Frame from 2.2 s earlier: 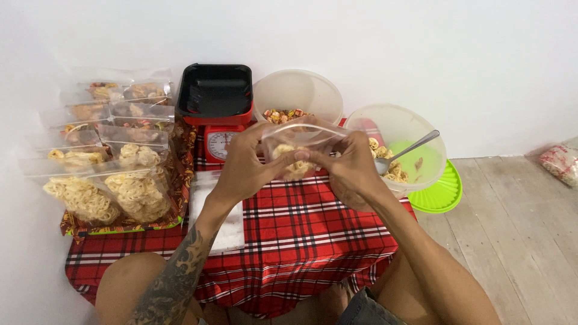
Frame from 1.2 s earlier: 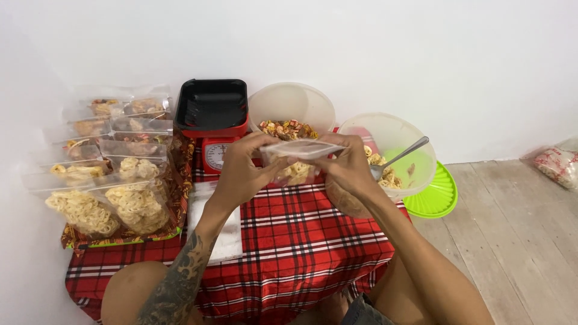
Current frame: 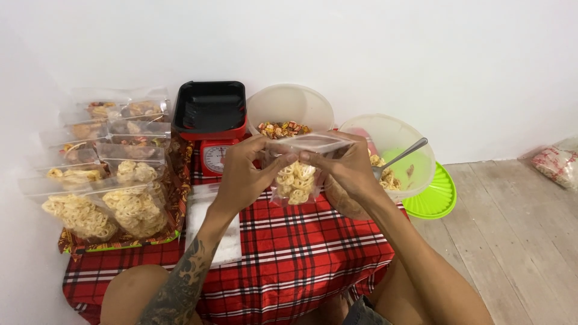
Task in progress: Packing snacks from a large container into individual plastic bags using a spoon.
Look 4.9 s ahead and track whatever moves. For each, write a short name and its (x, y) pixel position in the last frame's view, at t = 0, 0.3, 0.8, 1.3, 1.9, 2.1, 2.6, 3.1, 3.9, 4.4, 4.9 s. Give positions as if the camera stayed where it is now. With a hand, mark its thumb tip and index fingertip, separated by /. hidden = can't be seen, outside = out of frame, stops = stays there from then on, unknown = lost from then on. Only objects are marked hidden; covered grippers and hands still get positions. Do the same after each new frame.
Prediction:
clear zip bag partly filled with snacks: (298, 168) (297, 168) (286, 146) (298, 145) (296, 152) (294, 153) (294, 153) (293, 157) (300, 151) stops
left hand: (294, 156)/(287, 154) (292, 152)/(284, 156) (278, 139)/(271, 150) (298, 147)/(271, 121) (298, 158)/(299, 153) (298, 157)/(298, 151) (298, 159)/(294, 157) (297, 162)/(294, 162) (300, 164)/(296, 155) (299, 160)/(298, 156) (299, 159)/(295, 154)
right hand: (298, 158)/(307, 146) (299, 161)/(305, 148) (295, 153)/(324, 126) (294, 169)/(297, 137) (304, 159)/(306, 149) (303, 167)/(304, 155) (306, 166)/(308, 157) (303, 175)/(303, 157) (309, 163)/(311, 155) (306, 170)/(308, 158) (307, 170)/(308, 155)

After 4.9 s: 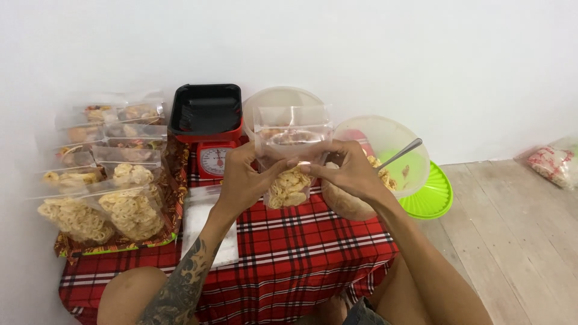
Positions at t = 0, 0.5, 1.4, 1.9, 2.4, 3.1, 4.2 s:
clear zip bag partly filled with snacks: (292, 156) (297, 145) (283, 168) (280, 162) (285, 162) (298, 181) (300, 184)
metal spoon: (392, 159) (392, 159) (392, 159) (392, 159) (392, 159) (381, 164) (372, 153)
left hand: (293, 161)/(289, 157) (292, 160)/(275, 157) (277, 134)/(269, 132) (321, 166)/(251, 117) (315, 170)/(265, 118) (313, 203)/(299, 139) (314, 207)/(300, 146)
right hand: (301, 173)/(302, 158) (303, 159)/(306, 150) (284, 197)/(281, 170) (283, 192)/(295, 187) (306, 192)/(297, 171) (396, 162)/(395, 161) (384, 142)/(381, 147)

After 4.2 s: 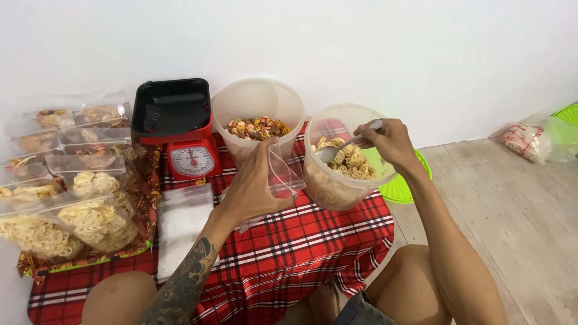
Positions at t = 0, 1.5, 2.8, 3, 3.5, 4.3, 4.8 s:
metal spoon: (350, 142) (337, 141) (353, 130) (329, 140) (298, 161) (360, 130) (347, 148)
right hand: (360, 129)/(358, 135) (343, 131)/(342, 137) (373, 112)/(364, 119) (341, 125)/(335, 130) (298, 157)/(294, 156) (373, 116)/(370, 122) (354, 131)/(353, 139)

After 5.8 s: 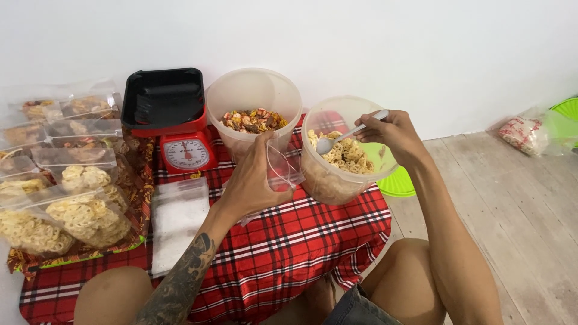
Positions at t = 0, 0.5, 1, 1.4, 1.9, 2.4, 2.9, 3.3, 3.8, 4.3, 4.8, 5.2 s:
metal spoon: (352, 132) (354, 128) (358, 127) (349, 125) (304, 142) (336, 132) (335, 135) (329, 142) (351, 134) (361, 124) (300, 152) (290, 162)
right hand: (364, 117)/(359, 124) (368, 114)/(362, 120) (374, 112)/(368, 118) (366, 109)/(357, 114) (317, 131)/(314, 137) (342, 123)/(340, 127) (341, 121)/(338, 128) (331, 136)/(330, 141) (361, 119)/(357, 126) (379, 108)/(371, 115) (310, 144)/(310, 142) (289, 155)/(284, 155)

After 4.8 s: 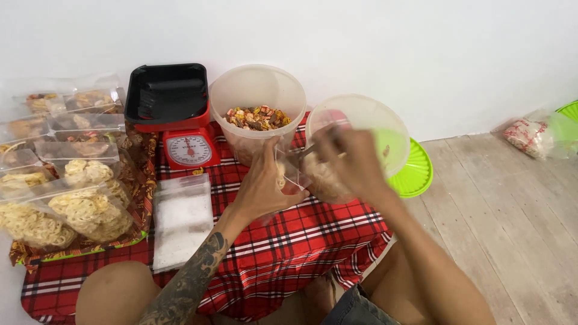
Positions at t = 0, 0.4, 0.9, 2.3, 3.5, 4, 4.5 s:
metal spoon: (308, 152) (297, 161) (292, 160) (294, 164) (357, 136) (350, 144) (353, 145)
right hand: (318, 144)/(318, 142) (297, 154)/(292, 155) (296, 160)/(289, 160) (297, 161)/(295, 164) (360, 124)/(361, 131) (357, 128)/(356, 135) (357, 129)/(357, 136)

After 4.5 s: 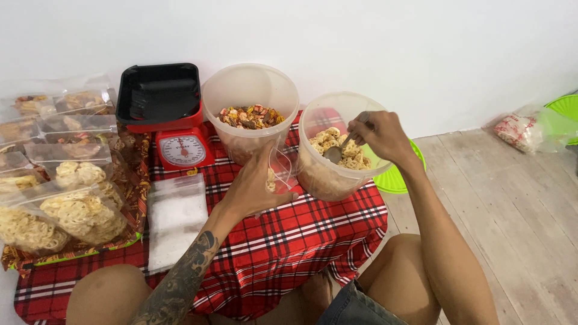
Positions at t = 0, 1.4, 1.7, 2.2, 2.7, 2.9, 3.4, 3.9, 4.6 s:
metal spoon: (347, 141) (295, 161) (294, 162) (321, 135) (341, 134) (342, 136) (344, 137) (344, 139) (362, 121)
right hand: (351, 125)/(351, 132) (303, 148)/(297, 153) (298, 153)/(298, 161) (334, 122)/(330, 128) (342, 123)/(344, 129) (347, 121)/(347, 128) (348, 124)/(347, 130) (348, 127)/(346, 133) (360, 115)/(357, 123)

